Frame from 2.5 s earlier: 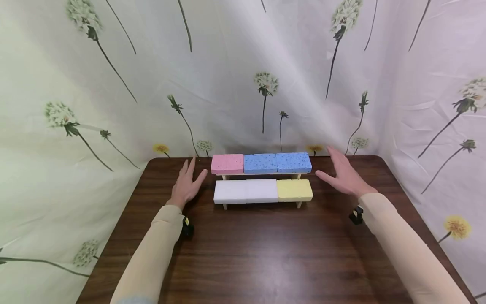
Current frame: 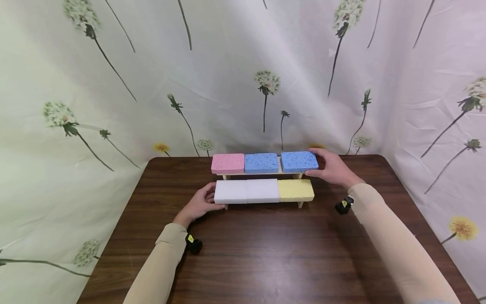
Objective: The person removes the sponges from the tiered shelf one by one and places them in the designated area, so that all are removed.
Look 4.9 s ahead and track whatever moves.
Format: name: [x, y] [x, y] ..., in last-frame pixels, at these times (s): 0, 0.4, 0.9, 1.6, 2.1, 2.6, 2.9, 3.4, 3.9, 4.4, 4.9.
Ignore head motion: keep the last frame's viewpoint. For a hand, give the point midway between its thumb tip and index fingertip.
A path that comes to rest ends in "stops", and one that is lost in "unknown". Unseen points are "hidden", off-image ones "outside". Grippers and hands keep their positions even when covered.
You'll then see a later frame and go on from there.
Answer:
blue sponge: [299, 161] [308, 162] [315, 163] [325, 164] [327, 169] [324, 178] [322, 180] [319, 183] [318, 182] [317, 183] [313, 185]
right hand: [296, 161] [304, 163] [312, 163] [322, 165] [324, 170] [321, 177] [319, 179] [317, 182] stops

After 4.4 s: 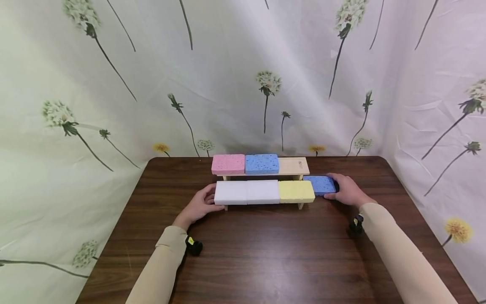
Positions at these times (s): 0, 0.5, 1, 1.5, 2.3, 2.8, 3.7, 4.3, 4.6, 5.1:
blue sponge: [262, 164] [262, 164] [262, 164] [262, 164] [262, 164] [262, 164] [269, 163] [281, 163] [287, 162] [297, 162]
right hand: [316, 184] [316, 182] [307, 170] [286, 165] [265, 164] [262, 162] [269, 163] [281, 161] [288, 161] [297, 161]

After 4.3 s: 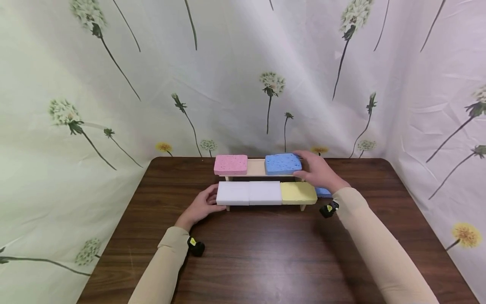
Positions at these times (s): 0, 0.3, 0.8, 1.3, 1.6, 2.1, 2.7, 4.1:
blue sponge: [283, 164] [290, 164] [299, 163] [306, 164] [310, 163] [318, 164] [328, 164] [351, 174]
right hand: [284, 162] [290, 162] [300, 162] [305, 162] [310, 163] [318, 163] [328, 164] [350, 173]

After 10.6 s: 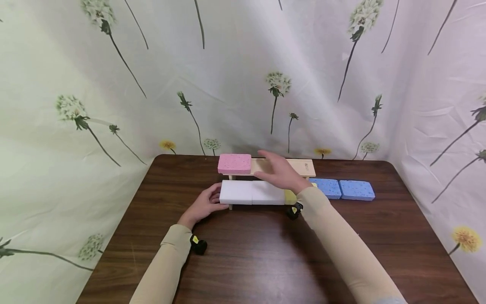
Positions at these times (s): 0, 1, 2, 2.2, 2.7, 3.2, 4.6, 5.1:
pink sponge: [235, 164] [235, 163] [241, 164] [245, 164] [254, 165] [261, 167] [281, 170] [292, 170]
right hand: [247, 162] [234, 162] [239, 164] [244, 164] [253, 164] [260, 166] [280, 169] [291, 170]

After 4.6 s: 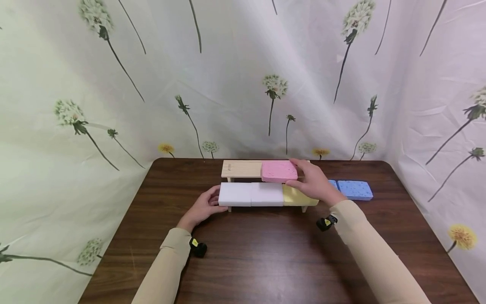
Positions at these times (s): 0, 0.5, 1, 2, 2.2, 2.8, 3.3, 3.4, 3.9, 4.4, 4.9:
pink sponge: [279, 171] [290, 171] [301, 171] [324, 167] [329, 171] [337, 183] [343, 190] [343, 192] [343, 202] [337, 209] [333, 212]
right hand: [278, 171] [289, 172] [300, 171] [323, 170] [328, 174] [336, 186] [341, 193] [342, 195] [342, 204] [337, 208] [331, 210]

